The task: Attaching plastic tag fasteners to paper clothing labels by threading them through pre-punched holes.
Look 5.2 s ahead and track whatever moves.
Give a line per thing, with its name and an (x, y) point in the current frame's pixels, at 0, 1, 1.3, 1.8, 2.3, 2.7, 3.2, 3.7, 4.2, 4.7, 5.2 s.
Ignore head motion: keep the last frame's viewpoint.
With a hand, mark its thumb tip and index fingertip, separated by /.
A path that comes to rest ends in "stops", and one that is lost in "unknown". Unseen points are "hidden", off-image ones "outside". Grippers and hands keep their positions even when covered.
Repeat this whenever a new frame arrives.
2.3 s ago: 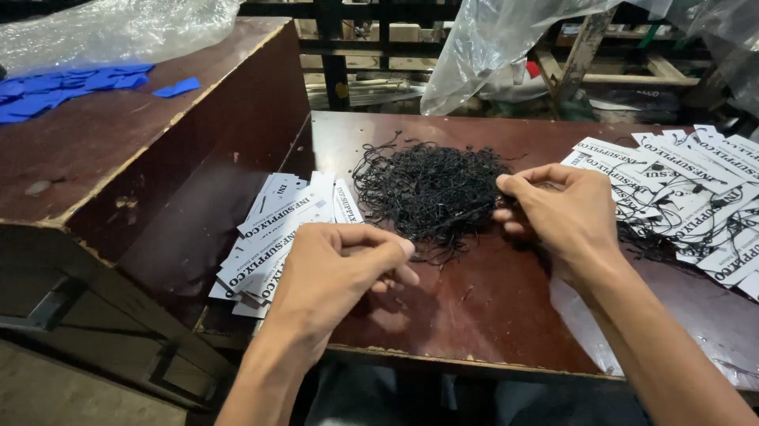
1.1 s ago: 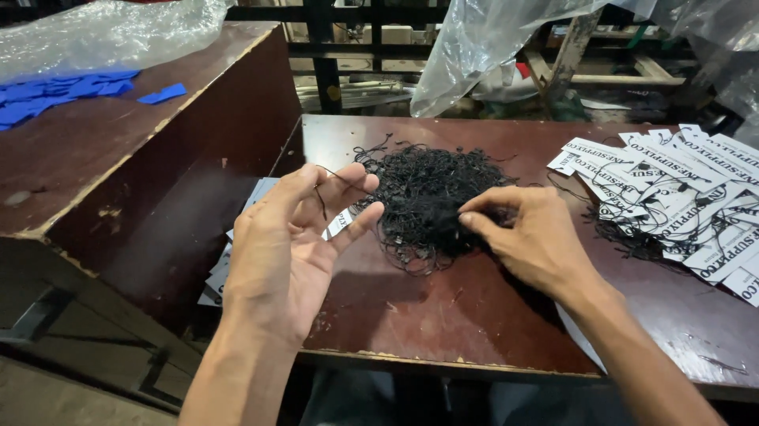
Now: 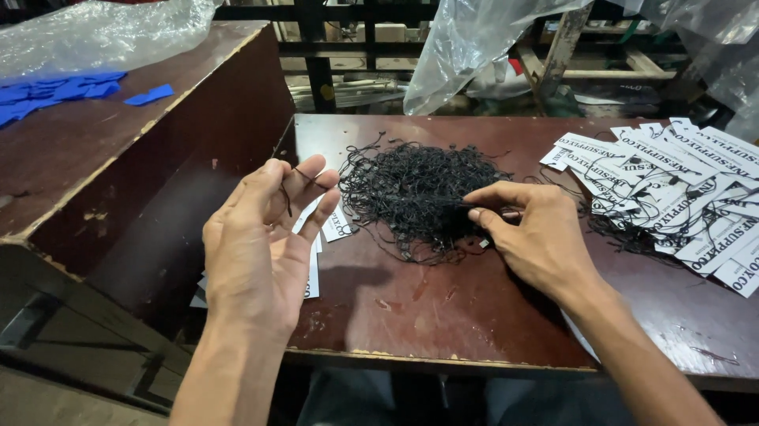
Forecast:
black string tag fastener: (296, 183) (307, 200) (330, 209) (378, 241) (378, 239) (393, 229) (370, 238) (398, 234) (392, 233) (388, 236) (357, 251)
left hand: (280, 164)/(294, 179) (299, 177)/(303, 189) (337, 192)/(324, 201) (370, 242)/(377, 238) (366, 242)/(374, 244) (387, 231)/(401, 232) (361, 237)/(373, 240) (395, 236)/(401, 235) (382, 233)/(396, 244) (379, 221)/(390, 237) (343, 226)/(354, 227)
right hand: (472, 211)/(462, 200) (474, 207)/(467, 197) (413, 245)/(414, 239) (425, 208)/(416, 199) (416, 210)/(415, 210) (405, 229)/(395, 229) (417, 220)/(413, 217) (412, 234)/(398, 231) (405, 222)/(396, 219) (405, 230)/(402, 241) (466, 190)/(471, 180)

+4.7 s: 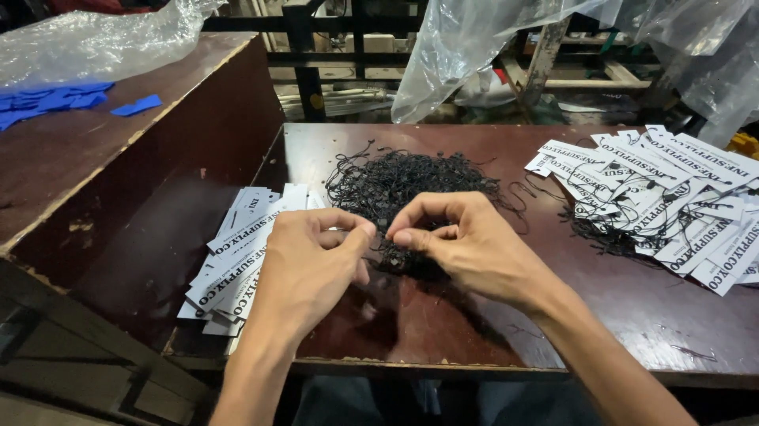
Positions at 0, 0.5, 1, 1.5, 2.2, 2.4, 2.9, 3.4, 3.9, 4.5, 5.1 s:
white printed paper label: hidden hidden hidden hidden hidden hidden hidden hidden (263, 230) (346, 213) (400, 222)
black string tag fastener: (376, 243) (346, 258) (348, 252) (336, 241) (406, 226) (467, 186) (508, 188) (496, 203) (500, 221) (474, 244) (438, 231)
left hand: (367, 228)/(378, 244) (331, 233)/(343, 235) (359, 215)/(362, 230) (341, 202)/(347, 218) (393, 238)/(393, 242) (387, 245)/(387, 253) (288, 234)/(289, 236) (291, 219)/(274, 193) (285, 225)/(276, 194) (367, 214)/(348, 180) (424, 222)/(426, 223)
right hand: (392, 236)/(390, 247) (452, 196)/(457, 187) (381, 227)/(375, 225) (454, 197)/(453, 183) (427, 204)/(420, 194) (477, 175)/(472, 155) (501, 178)/(489, 173) (486, 192)/(477, 209) (502, 204)/(493, 207) (451, 235)/(449, 237) (437, 225)/(424, 234)

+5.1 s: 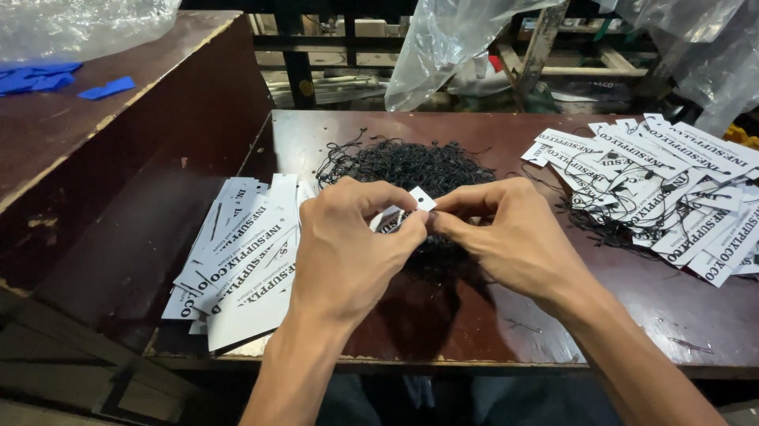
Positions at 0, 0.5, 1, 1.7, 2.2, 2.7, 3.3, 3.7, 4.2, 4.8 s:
white printed paper label: (394, 215) (401, 220) (405, 217) (418, 214) (416, 214) (438, 196) (451, 195) (469, 187) (711, 133) (711, 143)
white printed paper label: (253, 318) (253, 318) (253, 318) (253, 318) (253, 318) (225, 327) (294, 304) stops
black string tag fastener: (434, 225) (439, 225) (455, 238) (429, 206) (419, 206) (414, 206) (401, 209) (420, 203) (698, 137) hidden
left hand: (419, 216)/(422, 216) (425, 222)/(429, 224) (436, 213)/(433, 210) (415, 203)/(425, 217) (389, 211)/(397, 233) (349, 226)/(359, 236) (303, 229)/(312, 226) (313, 232)/(314, 224) (322, 277)/(314, 271) (348, 247)/(359, 245)
right hand: (433, 218)/(419, 228) (435, 215)/(413, 214) (436, 197)/(417, 216) (437, 200)/(438, 210) (454, 197)/(458, 198) (485, 184)/(487, 186) (491, 188)/(495, 185) (514, 183)/(515, 182) (735, 149)/(737, 150) (722, 155)/(721, 160)

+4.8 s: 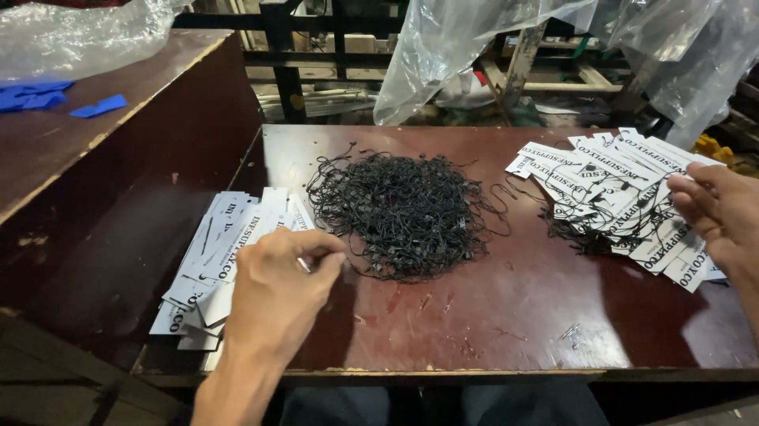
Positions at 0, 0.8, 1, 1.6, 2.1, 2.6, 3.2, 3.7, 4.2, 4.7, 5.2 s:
black string tag fastener: hidden hidden hidden hidden hidden hidden hidden hidden hidden (392, 248) (453, 207)
tangled bunch of black string fasteners: (396, 213) (396, 213) (397, 204) (399, 212) (406, 220) (396, 215) (404, 209) (400, 198) (398, 197) (391, 195) (391, 195)
left hand: (336, 257)/(348, 255) (415, 242)/(422, 239) (409, 232)/(421, 237) (443, 192)/(450, 198) (406, 155)/(409, 156) (342, 121)/(353, 133) (384, 250)/(387, 230) (365, 200)/(375, 193) (330, 194)/(342, 181) (360, 257)/(375, 246) (421, 238)/(419, 190)
right hand: (690, 165)/(690, 170) (443, 243)/(439, 236) (445, 225)/(439, 219) (435, 179)/(429, 184) (418, 207)/(409, 210) (431, 223)/(428, 220) (474, 166)/(475, 157) (434, 226)/(429, 216) (445, 195)/(443, 183) (412, 241)/(408, 243) (456, 195)/(448, 193)

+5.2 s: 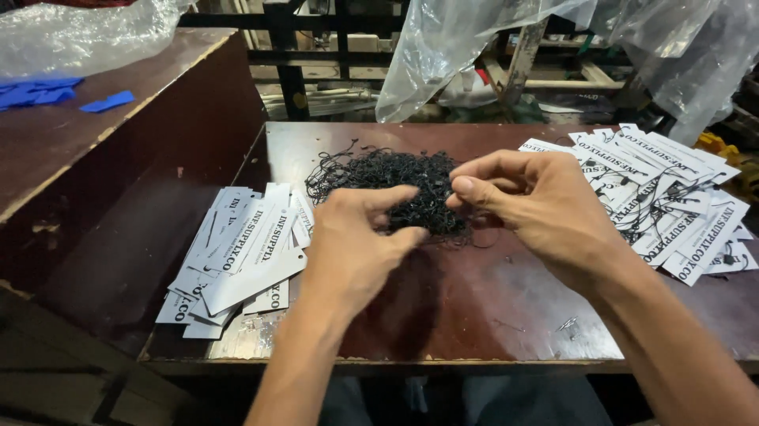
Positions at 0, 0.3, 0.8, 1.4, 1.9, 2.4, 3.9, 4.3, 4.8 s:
white printed paper label: (255, 280) (255, 280) (255, 280) (255, 280) (255, 280) (255, 280) (255, 280) (255, 280) (277, 267)
black string tag fastener: (453, 201) (452, 196) (376, 172) (323, 181) (303, 178) (334, 193) (402, 231) (404, 226) (407, 250)
tangled bunch of black string fasteners: (394, 192) (394, 192) (412, 193) (393, 193) (397, 192) (392, 195) (388, 188) stops
left hand: (422, 232)/(420, 185) (436, 219)/(441, 215) (376, 159)/(384, 158) (327, 155)/(331, 155) (297, 141)/(299, 143) (344, 169)/(345, 172) (388, 222)/(382, 254) (376, 254)/(368, 276) (322, 273)/(293, 241)
right hand: (456, 189)/(448, 187) (469, 175)/(459, 168) (416, 227)/(405, 228) (413, 172)/(412, 184) (460, 189)/(445, 176) (391, 183)/(384, 172) (389, 224)/(392, 234) (418, 203)/(425, 186) (424, 200)/(427, 185)

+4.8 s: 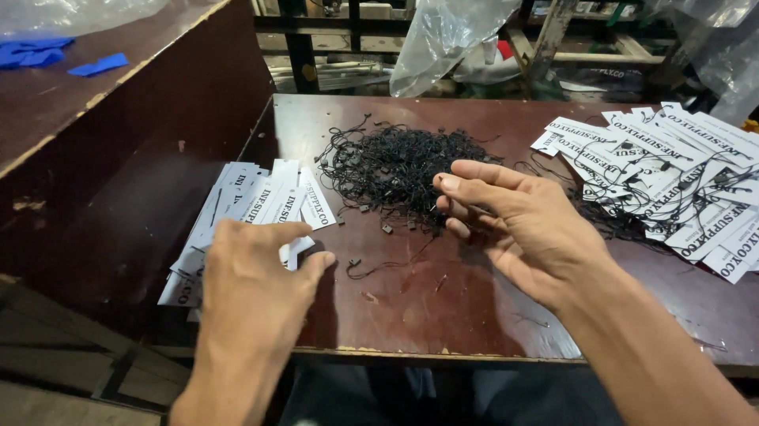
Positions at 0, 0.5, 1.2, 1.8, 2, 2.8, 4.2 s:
white printed paper label: (285, 252) (283, 244) (368, 253) (410, 255) (410, 257) (426, 244) (425, 218)
black string tag fastener: (425, 237) (429, 242) (436, 241) (444, 238) (443, 236) (436, 237) (415, 211)
left hand: (332, 259)/(301, 223) (300, 236)/(298, 220) (377, 185)/(377, 171) (422, 184)/(423, 178) (421, 188)/(425, 184) (438, 195)/(440, 184) (378, 226)/(384, 241)
right hand: (446, 183)/(449, 166) (442, 195)/(451, 178) (443, 200)/(442, 187) (441, 202)/(437, 182) (442, 201)/(438, 176) (446, 199)/(450, 175) (468, 189)/(481, 173)

